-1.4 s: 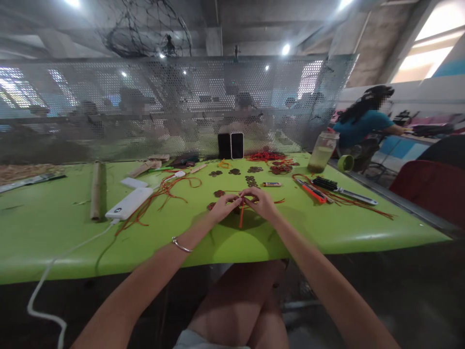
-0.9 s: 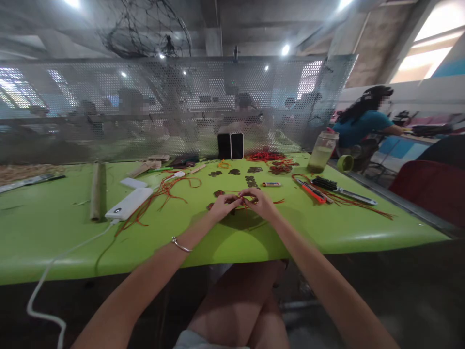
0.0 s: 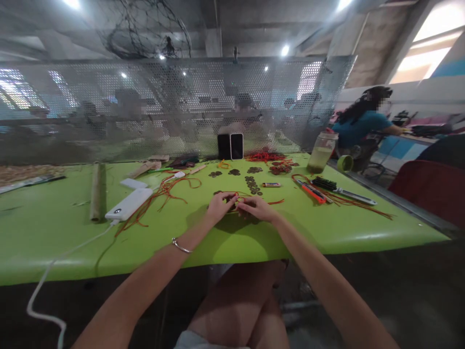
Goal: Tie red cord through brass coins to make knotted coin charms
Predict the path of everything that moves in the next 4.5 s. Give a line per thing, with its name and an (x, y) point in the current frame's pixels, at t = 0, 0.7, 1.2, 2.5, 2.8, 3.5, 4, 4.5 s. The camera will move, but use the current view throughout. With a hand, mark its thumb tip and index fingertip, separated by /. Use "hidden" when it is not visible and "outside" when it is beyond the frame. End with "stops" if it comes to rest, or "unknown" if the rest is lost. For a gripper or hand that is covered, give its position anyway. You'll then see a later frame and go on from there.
left hand: (240, 198)/(239, 198) (237, 194)/(235, 195) (237, 195)/(236, 195) (242, 202)/(241, 203) (242, 202)/(243, 203) (246, 210)/(244, 214) (243, 204)/(243, 206) (240, 198)/(240, 199)
right hand: (238, 206)/(237, 212) (249, 193)/(243, 198) (241, 203)/(238, 205) (243, 197)/(240, 196) (243, 200)/(240, 199) (249, 191)/(248, 191) (252, 187)/(251, 188) (240, 200)/(240, 204)

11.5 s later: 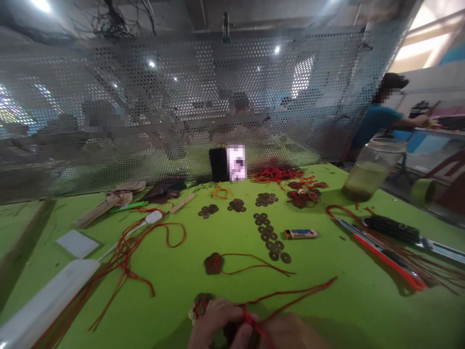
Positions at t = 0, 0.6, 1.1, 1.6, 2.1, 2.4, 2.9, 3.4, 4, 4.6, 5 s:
coin charm with red knotted cord: hidden (229, 317) (240, 324) (246, 325) (250, 327) (249, 317) (251, 321) (250, 319) (252, 320) (249, 338) (247, 336)

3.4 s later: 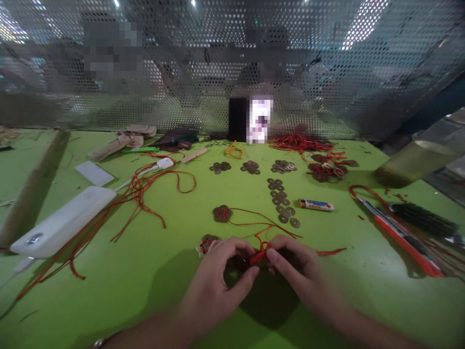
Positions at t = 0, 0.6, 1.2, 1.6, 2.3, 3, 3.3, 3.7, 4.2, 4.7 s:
coin charm with red knotted cord: (252, 261) (254, 262) (248, 274) (246, 272) (247, 276) (229, 283) stops
small white earbud case: (165, 163) (165, 163) (162, 166) (164, 161) (164, 174) (151, 181) (148, 182) (149, 182) (150, 180) (161, 186)
left hand: (253, 268)/(254, 257) (252, 266)/(251, 263) (173, 170)/(172, 165) (171, 161)/(169, 160) (169, 180)/(166, 175) (155, 180)/(156, 174) (152, 181)/(155, 177) (154, 181)/(154, 176) (155, 181)/(156, 176) (154, 182)/(159, 175)
right hand: (267, 252)/(267, 265) (264, 259)/(266, 270) (259, 268)/(258, 273) (259, 261)/(258, 266) (260, 255)/(258, 262) (161, 196)/(167, 180) (153, 190)/(151, 182) (151, 188)/(150, 180) (154, 188)/(154, 185) (164, 182)/(170, 183)

